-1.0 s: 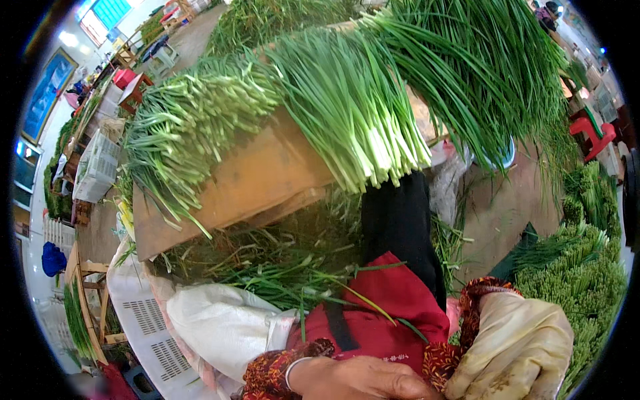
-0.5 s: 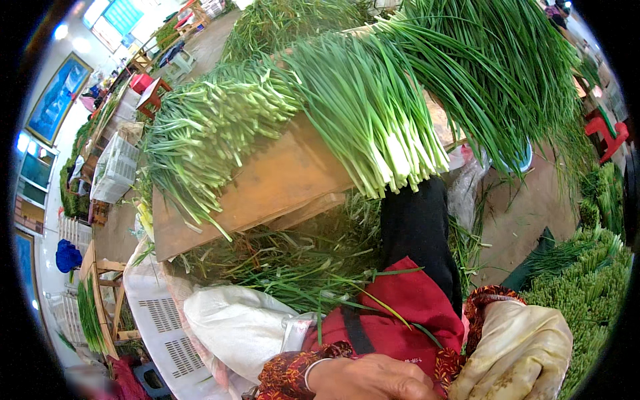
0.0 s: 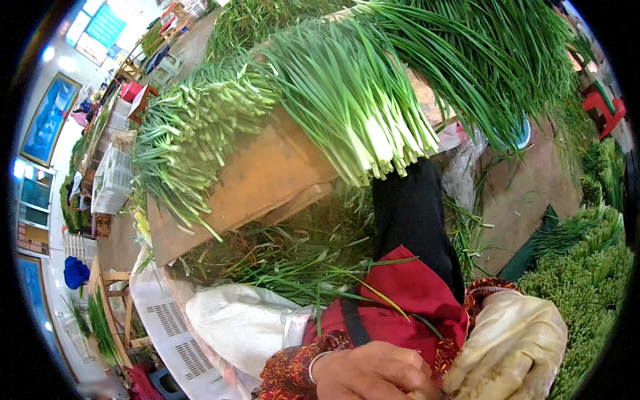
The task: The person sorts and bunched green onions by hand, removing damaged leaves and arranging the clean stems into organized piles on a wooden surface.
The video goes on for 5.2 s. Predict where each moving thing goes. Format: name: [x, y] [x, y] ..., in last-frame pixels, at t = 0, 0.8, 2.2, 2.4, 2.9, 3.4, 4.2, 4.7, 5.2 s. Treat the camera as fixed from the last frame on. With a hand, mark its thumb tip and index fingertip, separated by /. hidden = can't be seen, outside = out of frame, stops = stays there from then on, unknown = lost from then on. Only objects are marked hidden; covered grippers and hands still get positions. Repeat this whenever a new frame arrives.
small bunch of green onions: hidden hidden hidden [182, 190] [200, 261] [205, 263] [212, 261] [202, 271] [158, 294]
left hand: outside [383, 325]/[406, 281] [225, 261]/[225, 249] [229, 264]/[229, 253] [197, 269]/[215, 240] [215, 257]/[223, 238] [217, 258]/[229, 245] [227, 272]/[228, 259] [171, 288]/[173, 273]
right hand: [494, 364]/[473, 360] [487, 335]/[460, 239] [207, 250]/[206, 230] [205, 222]/[213, 201] [237, 293]/[253, 282] [230, 256]/[242, 257] [230, 260]/[244, 255] [226, 269]/[225, 263] [268, 291]/[263, 276]

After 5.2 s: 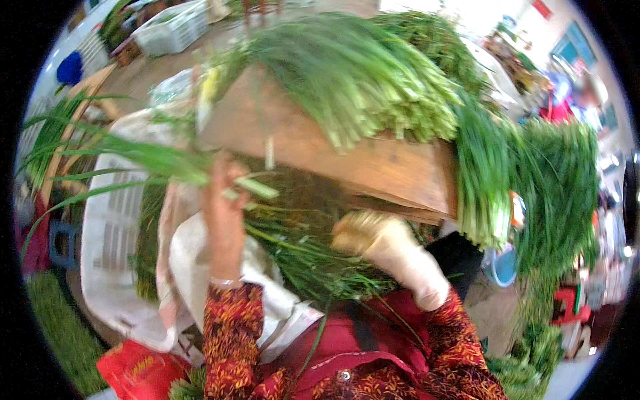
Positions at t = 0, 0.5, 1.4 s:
small bunch of green onions: [185, 167] [257, 181] [280, 198]
left hand: [219, 174]/[223, 160] [290, 180]/[300, 176] [305, 200]/[311, 196]
right hand: [336, 255]/[335, 238] [329, 153]/[341, 153] [364, 197]/[370, 186]

